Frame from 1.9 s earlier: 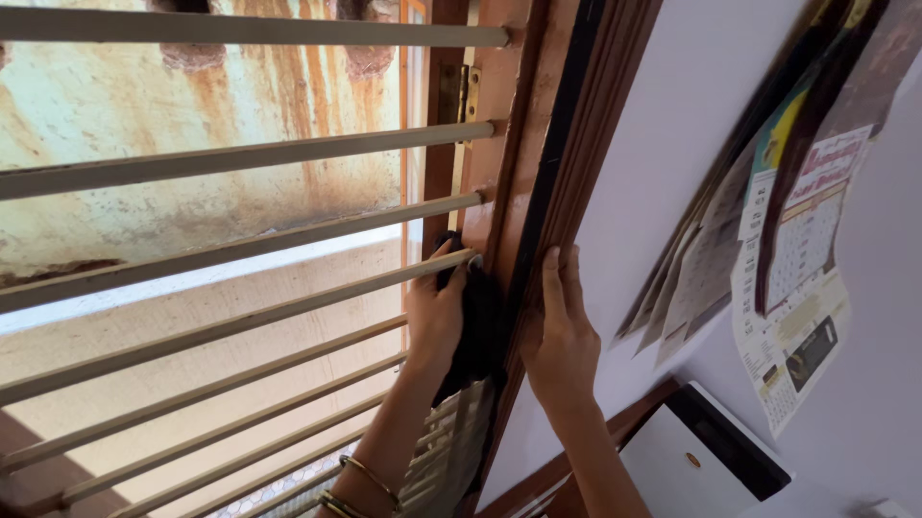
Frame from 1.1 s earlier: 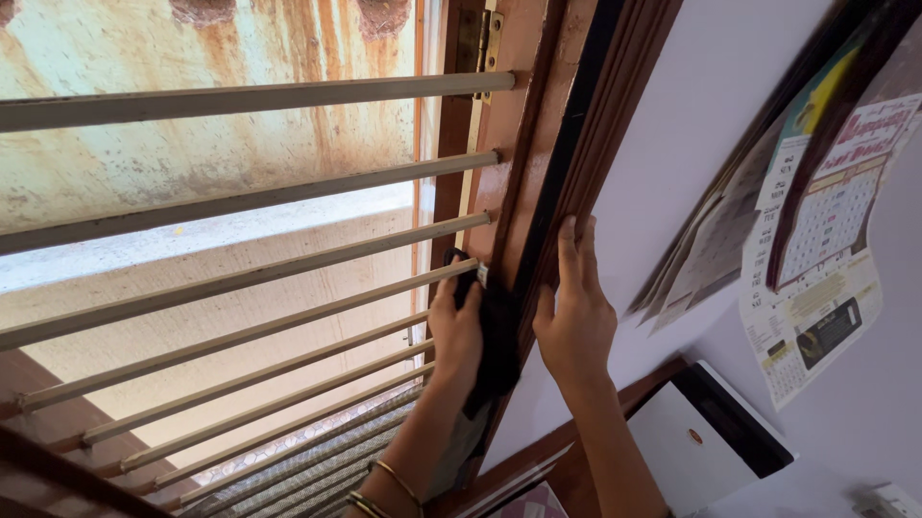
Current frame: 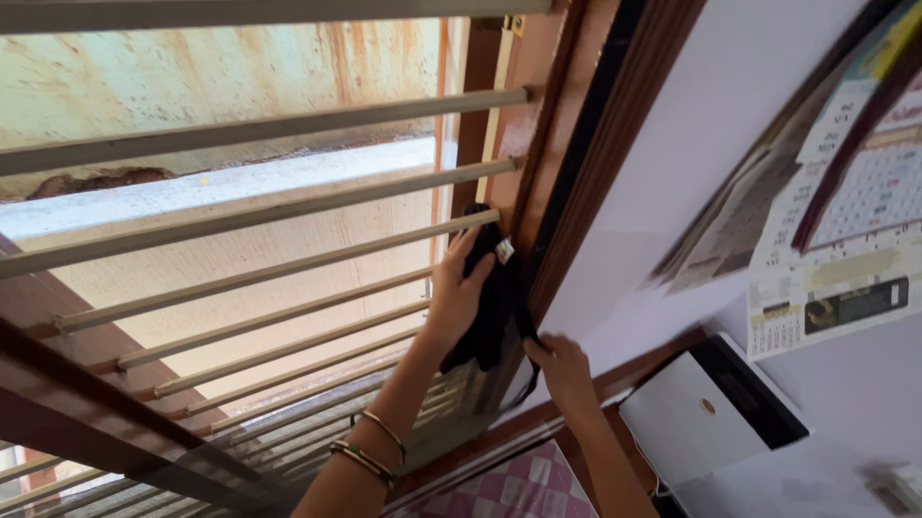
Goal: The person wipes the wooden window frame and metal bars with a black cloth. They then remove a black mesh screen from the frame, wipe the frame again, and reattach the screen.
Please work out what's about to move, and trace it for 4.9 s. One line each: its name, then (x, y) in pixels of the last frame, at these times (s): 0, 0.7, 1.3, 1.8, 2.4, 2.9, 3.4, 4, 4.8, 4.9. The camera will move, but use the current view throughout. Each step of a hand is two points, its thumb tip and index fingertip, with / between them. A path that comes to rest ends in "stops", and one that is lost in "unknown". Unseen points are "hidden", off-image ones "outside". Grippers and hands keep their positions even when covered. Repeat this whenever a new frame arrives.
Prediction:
black cloth: (494, 305) (506, 344) (500, 336) (493, 340) (494, 352) (491, 369) (465, 349) (296, 378) (282, 257) (291, 213)
left hand: (492, 253)/(482, 217) (494, 315)/(477, 278) (489, 302)/(475, 269) (493, 301)/(478, 260) (475, 303)/(479, 289) (488, 323)/(496, 321) (471, 328)/(469, 273) (326, 381)/(211, 320) (170, 320)/(135, 285) (113, 283)/(59, 237)
right hand: (524, 336)/(537, 347) (540, 279)/(590, 232) (536, 287)/(585, 232) (539, 288)/(583, 236) (539, 295)/(578, 237) (536, 299)/(587, 247) (532, 300)/(525, 289) (368, 357)/(353, 340) (245, 254)/(222, 241) (223, 213)/(192, 197)

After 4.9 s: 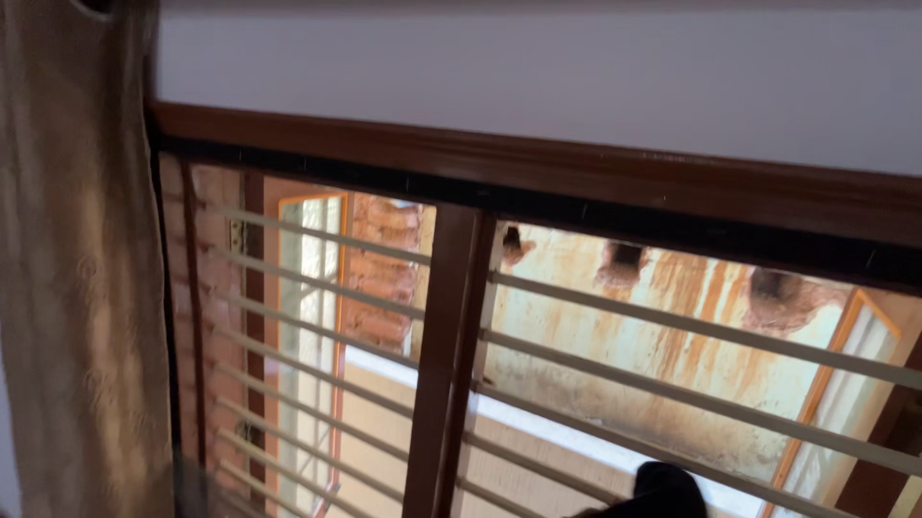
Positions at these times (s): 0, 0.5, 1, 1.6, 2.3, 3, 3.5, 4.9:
black cloth: (663, 494) (649, 354) (532, 343) (534, 319) (564, 329) (826, 420) (625, 349) (537, 349)
left hand: (545, 473)/(541, 431) (497, 343)/(509, 290) (510, 352)/(510, 345) (509, 334)/(505, 325) (498, 326)/(500, 313) (466, 326)/(476, 305) (461, 321)/(469, 313) (451, 339)/(468, 304)
right hand: (606, 463)/(596, 441) (613, 338)/(581, 316) (540, 316)/(537, 293) (490, 294)/(507, 254) (501, 307)/(506, 262) (819, 371)/(837, 367) (551, 312)/(550, 280) (483, 349)/(487, 298)

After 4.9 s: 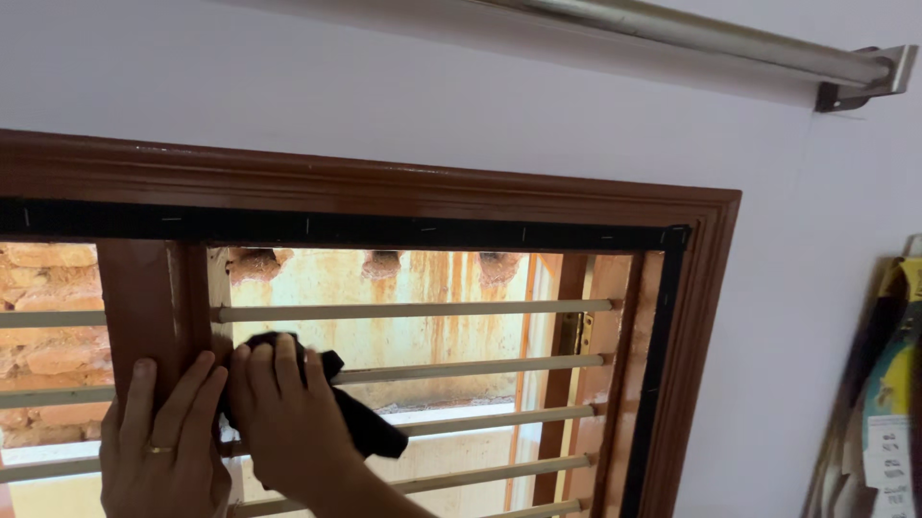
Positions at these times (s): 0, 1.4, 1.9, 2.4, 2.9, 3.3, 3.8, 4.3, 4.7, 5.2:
black cloth: (320, 396) (539, 403) (351, 423) (545, 390) (424, 448) (319, 483) (307, 475) (468, 463) (532, 464) (502, 467)
left hand: (198, 425)/(215, 371) (188, 415)/(221, 379) (194, 419)/(211, 384) (179, 444)/(213, 399) (205, 482)/(211, 435) (211, 475)/(217, 434) (212, 478)/(221, 439) (205, 476)/(227, 441) (211, 472)/(231, 434) (213, 479)/(232, 445)
right hand: (249, 421)/(243, 357) (524, 392)/(524, 359) (270, 416)/(256, 360) (544, 388)/(526, 347) (415, 490)/(402, 411) (257, 481)/(256, 412) (255, 468)/(241, 417) (453, 460)/(459, 413) (454, 466)/(454, 398) (447, 439)/(442, 421)

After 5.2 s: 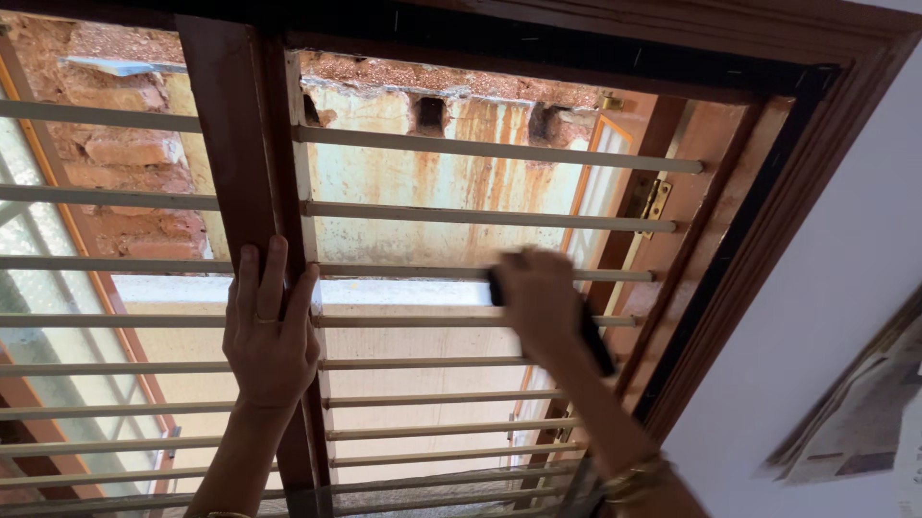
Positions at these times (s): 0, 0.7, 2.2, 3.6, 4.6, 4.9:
black cloth: (555, 314) (483, 347) (588, 343) (391, 393) (495, 399) (575, 381)
left hand: (299, 292)/(312, 266) (312, 307)/(317, 277) (307, 306)/(317, 284) (309, 314)/(322, 293) (316, 307)/(325, 293) (310, 330)/(324, 304)
right hand: (504, 286)/(500, 268) (471, 361)/(446, 313) (583, 334)/(593, 298) (350, 398)/(334, 355) (470, 382)/(469, 363) (562, 356)/(570, 343)

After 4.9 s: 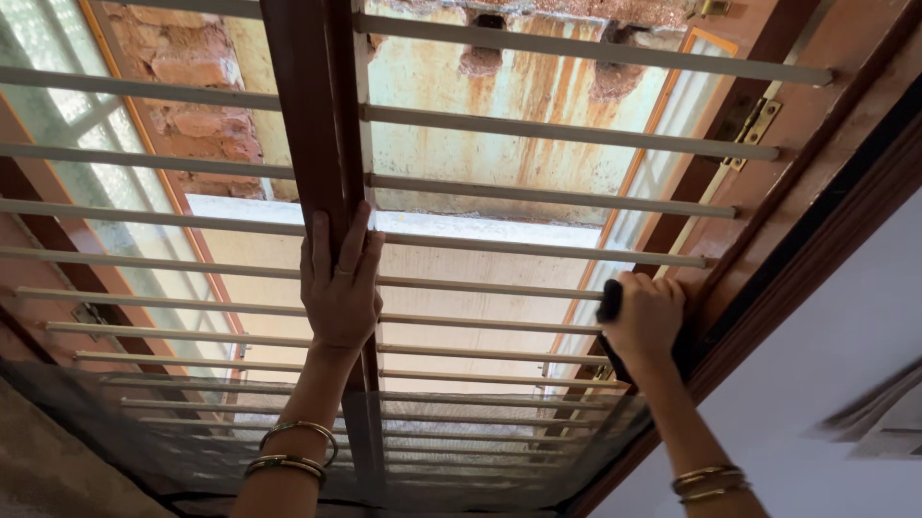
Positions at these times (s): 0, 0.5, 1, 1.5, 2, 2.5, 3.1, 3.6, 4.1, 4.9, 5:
black cloth: (619, 324) (463, 327) (652, 326) (463, 341) (463, 352) (508, 350) (524, 361) (638, 342) (473, 367) (484, 365) (490, 361)
left hand: (364, 256)/(377, 232) (372, 254)/(378, 239) (372, 267)/(386, 237) (384, 283)/(393, 254) (389, 284)/(393, 256) (388, 281)/(399, 266) (380, 282)/(390, 266) (386, 281)/(393, 272) (392, 284)/(395, 275) (391, 304)/(394, 276) (393, 302)/(392, 275)
right hand: (608, 299)/(618, 287) (446, 307)/(440, 280) (620, 340)/(637, 297) (412, 335)/(401, 301) (394, 319)/(401, 289) (466, 324)/(470, 320) (470, 338)/(464, 314) (618, 355)/(615, 314) (447, 381)/(416, 350) (411, 363)/(409, 336) (405, 363)/(414, 353)

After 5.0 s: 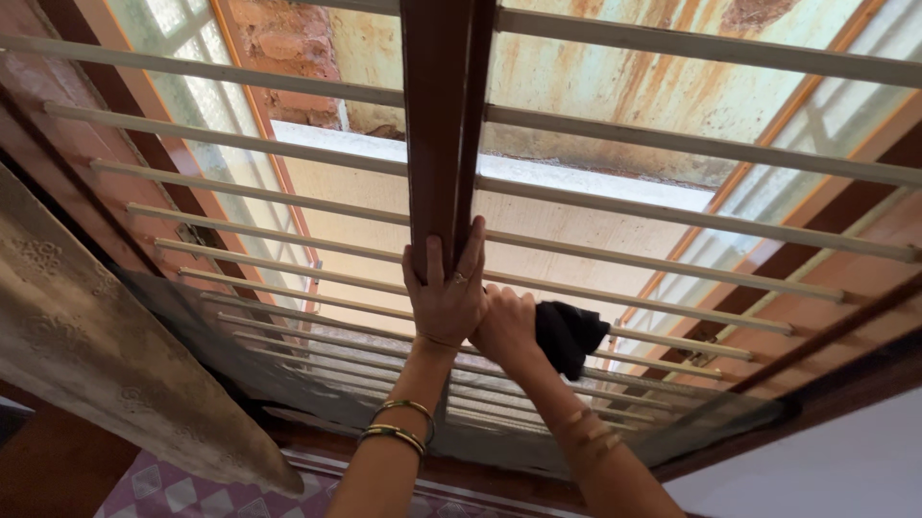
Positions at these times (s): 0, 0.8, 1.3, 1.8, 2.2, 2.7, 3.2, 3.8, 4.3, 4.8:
black cloth: (562, 334) (657, 374) (692, 378) (525, 334) (532, 342) (480, 363) (347, 346) (155, 2) outside outside
left hand: (472, 264)/(474, 235) (466, 260)/(473, 230) (468, 258)/(475, 231) (479, 267)/(477, 236) (491, 274)/(493, 242) (449, 322)/(479, 302) (61, 309)/(72, 283) outside (69, 27)/outside (59, 40)/outside
right hand: (473, 323)/(482, 314) (595, 332)/(595, 322) (692, 363)/(687, 332) (480, 325)/(484, 298) (479, 340)/(475, 321) (493, 355)/(467, 324) (334, 348)/(321, 315) (145, 62)/outside outside outside

